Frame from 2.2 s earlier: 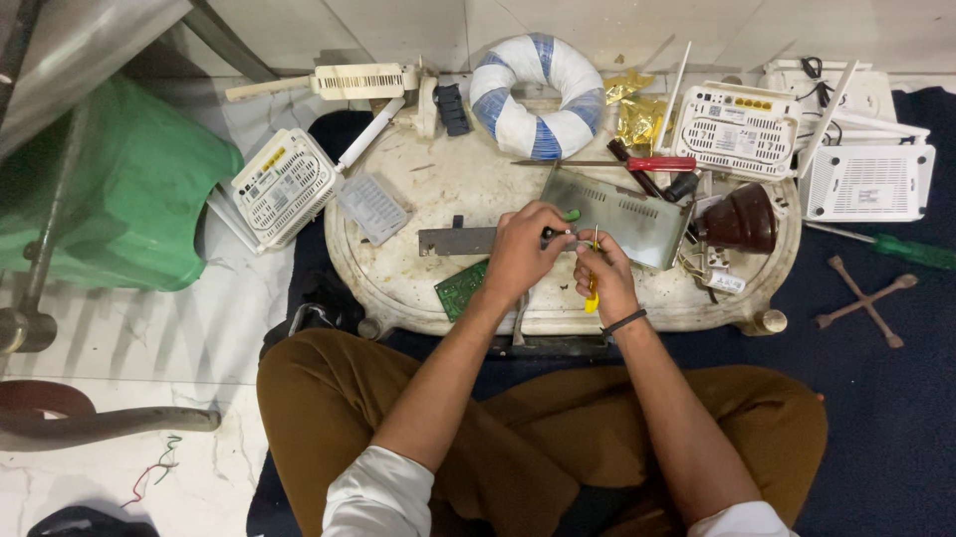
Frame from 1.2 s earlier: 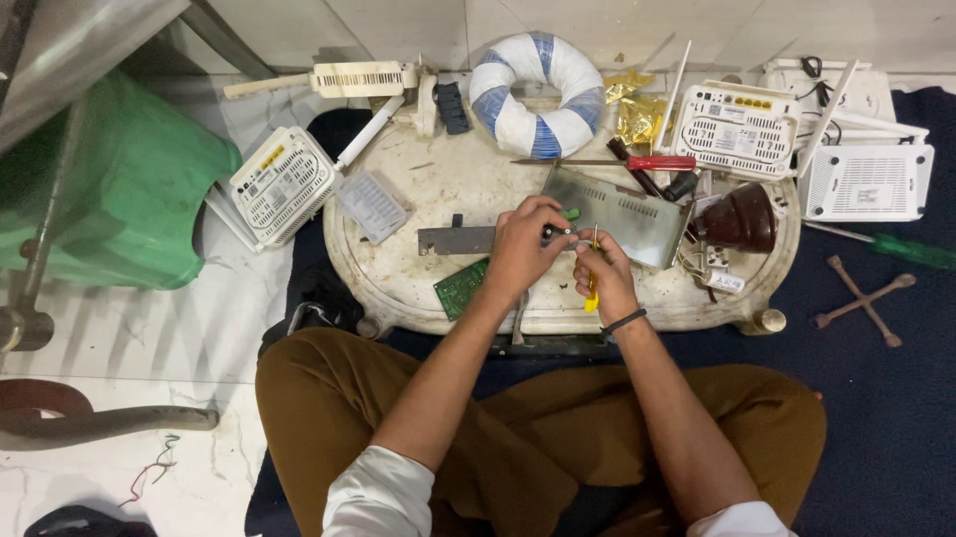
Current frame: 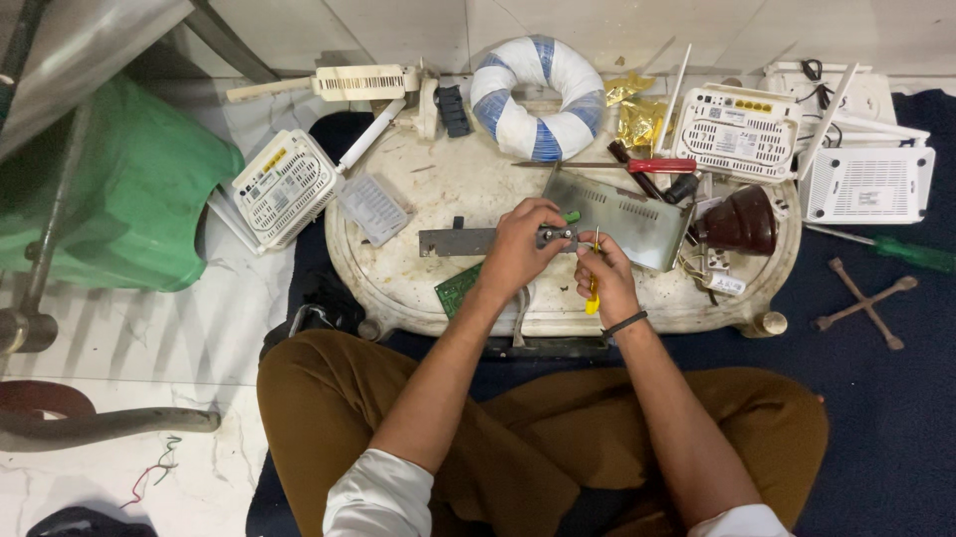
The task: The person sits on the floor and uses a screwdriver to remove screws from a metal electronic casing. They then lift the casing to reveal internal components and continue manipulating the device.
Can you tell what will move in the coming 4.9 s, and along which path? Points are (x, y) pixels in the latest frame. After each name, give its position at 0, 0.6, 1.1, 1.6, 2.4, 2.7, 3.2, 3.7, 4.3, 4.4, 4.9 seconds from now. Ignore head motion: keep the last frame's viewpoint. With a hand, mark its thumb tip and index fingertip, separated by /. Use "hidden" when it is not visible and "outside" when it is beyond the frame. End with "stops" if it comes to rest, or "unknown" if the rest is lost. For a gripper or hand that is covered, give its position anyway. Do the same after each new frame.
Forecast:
yellow screwdriver: (595, 282) (593, 280) (599, 266) (585, 288) (605, 263) (607, 263) (605, 262) (631, 268) stops
dark metal chassis tray: (496, 242) (496, 242) (499, 236) (508, 239) (527, 229) (528, 229) (523, 233) (554, 197) (553, 199) (552, 200) (548, 208)
circuit board with metal connectors: hidden hidden hidden hidden (569, 243) (570, 246) (566, 246) (602, 228) (598, 228) (597, 229) (589, 236)
left hand: (566, 242)/(559, 224) (558, 235)/(556, 232) (582, 269)/(585, 261) (437, 166)/(441, 160) (435, 244)/(437, 243) (433, 245)/(436, 243) (437, 233)/(454, 204) (434, 220)/(441, 202) (449, 241)/(445, 235) (449, 239)/(447, 237) (434, 201)/(433, 201)
right hand: (580, 251)/(579, 241) (578, 251)/(577, 239) (577, 251)/(581, 231) (570, 251)/(576, 218) (587, 238)/(592, 214) (588, 237)/(591, 215) (585, 241)/(592, 215) (651, 228)/(639, 249) (649, 230)/(642, 256) (649, 230)/(640, 256) (641, 230)/(634, 253)

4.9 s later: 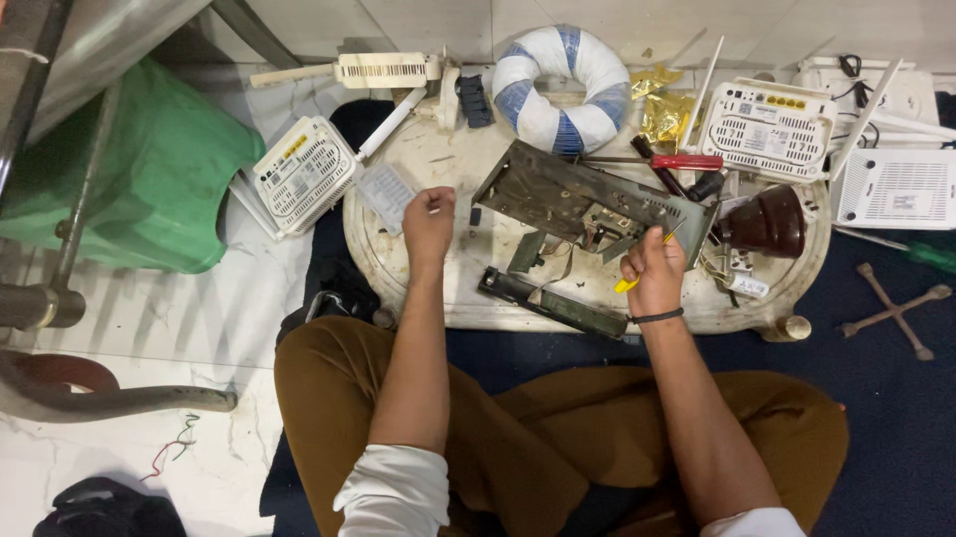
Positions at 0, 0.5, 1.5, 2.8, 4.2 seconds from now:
left hand: (451, 192)/(449, 192) (476, 200)/(476, 217) (480, 224)/(468, 225) (510, 219)/(502, 221) (513, 268)/(527, 240)

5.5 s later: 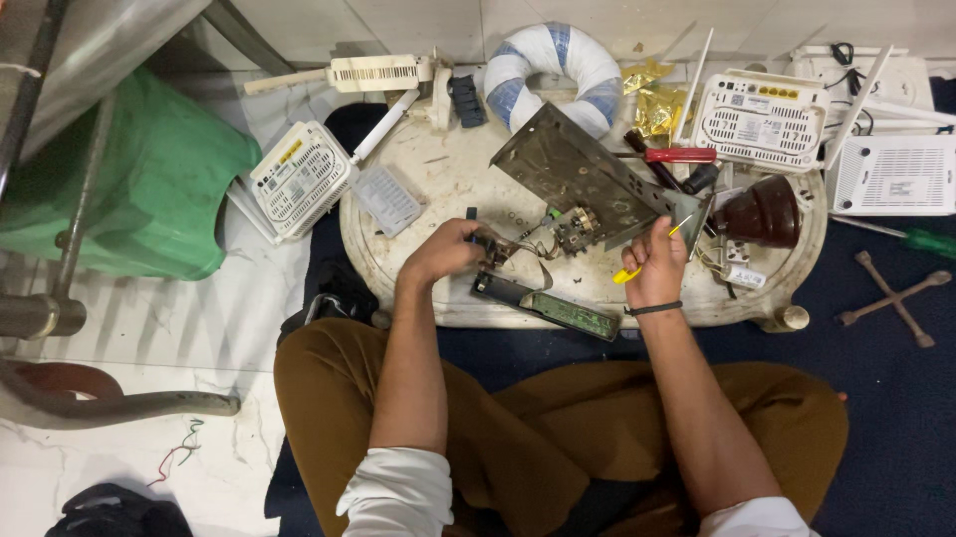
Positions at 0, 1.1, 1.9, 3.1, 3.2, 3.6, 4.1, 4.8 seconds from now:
yellow screwdriver: (648, 254) (627, 266) (635, 253) (634, 248) (630, 248) (616, 257) (603, 260) (600, 265)
dark metal chassis tray: (583, 176) (558, 202) stops
small green circuit board: (490, 248) (510, 266) (514, 255) (503, 240) (505, 244) (498, 253) (495, 259) hidden
circuit board with metal connectors: (568, 231) (573, 280) (591, 270) (600, 245) (599, 248) (586, 271) (571, 269) (553, 262)
left hand: (480, 258)/(492, 247) (496, 261)/(506, 260) (502, 259)/(517, 253) (499, 243)/(503, 218) (501, 245)/(504, 218) (497, 251)/(497, 232) (493, 257)/(489, 243) (561, 287)/(555, 245)
right hand: (668, 219)/(657, 240) (641, 218)/(633, 241) (624, 226)/(646, 199) (601, 243)/(610, 218) (599, 240)/(608, 224) (582, 259)/(585, 245) (570, 270)/(574, 242) (567, 279)/(571, 236)

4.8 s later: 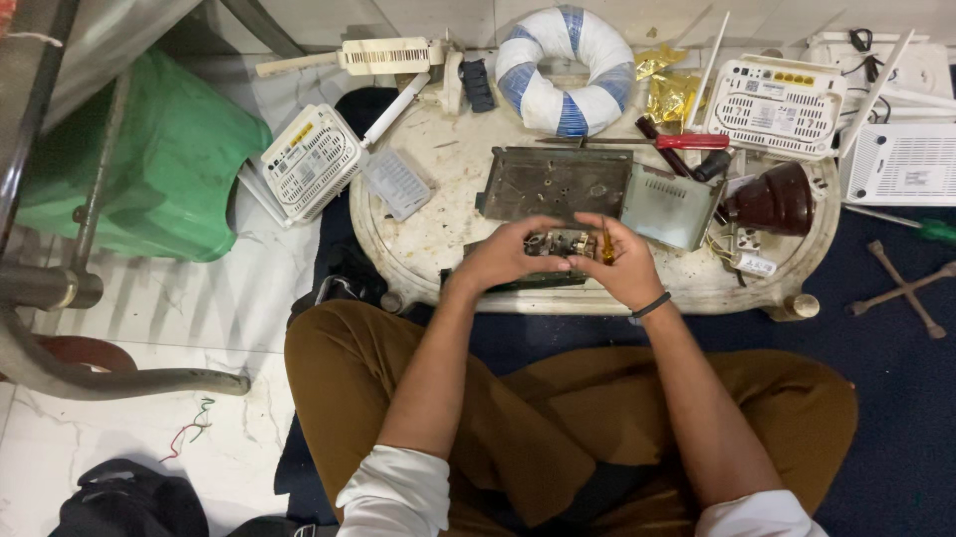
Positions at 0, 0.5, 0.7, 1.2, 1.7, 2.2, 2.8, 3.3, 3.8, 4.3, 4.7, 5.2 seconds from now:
circuit board with metal connectors: (559, 245) (562, 237) (563, 234) (569, 246) (567, 223) (569, 219) (557, 209) (564, 218) stops
left hand: (566, 269)/(561, 227) (550, 233)/(554, 219) (551, 228)/(555, 218) (561, 235)/(559, 229) (534, 215)/(540, 219) (543, 224)/(554, 213) (532, 199)/(544, 205) (548, 207)/(559, 213) stops
right hand: (572, 261)/(577, 218) (602, 230)/(594, 209) (592, 236)/(590, 217) (592, 229)/(587, 225) (597, 234)/(594, 214) (598, 231)/(595, 224) (596, 230)/(599, 213) (586, 233)/(582, 226) stops

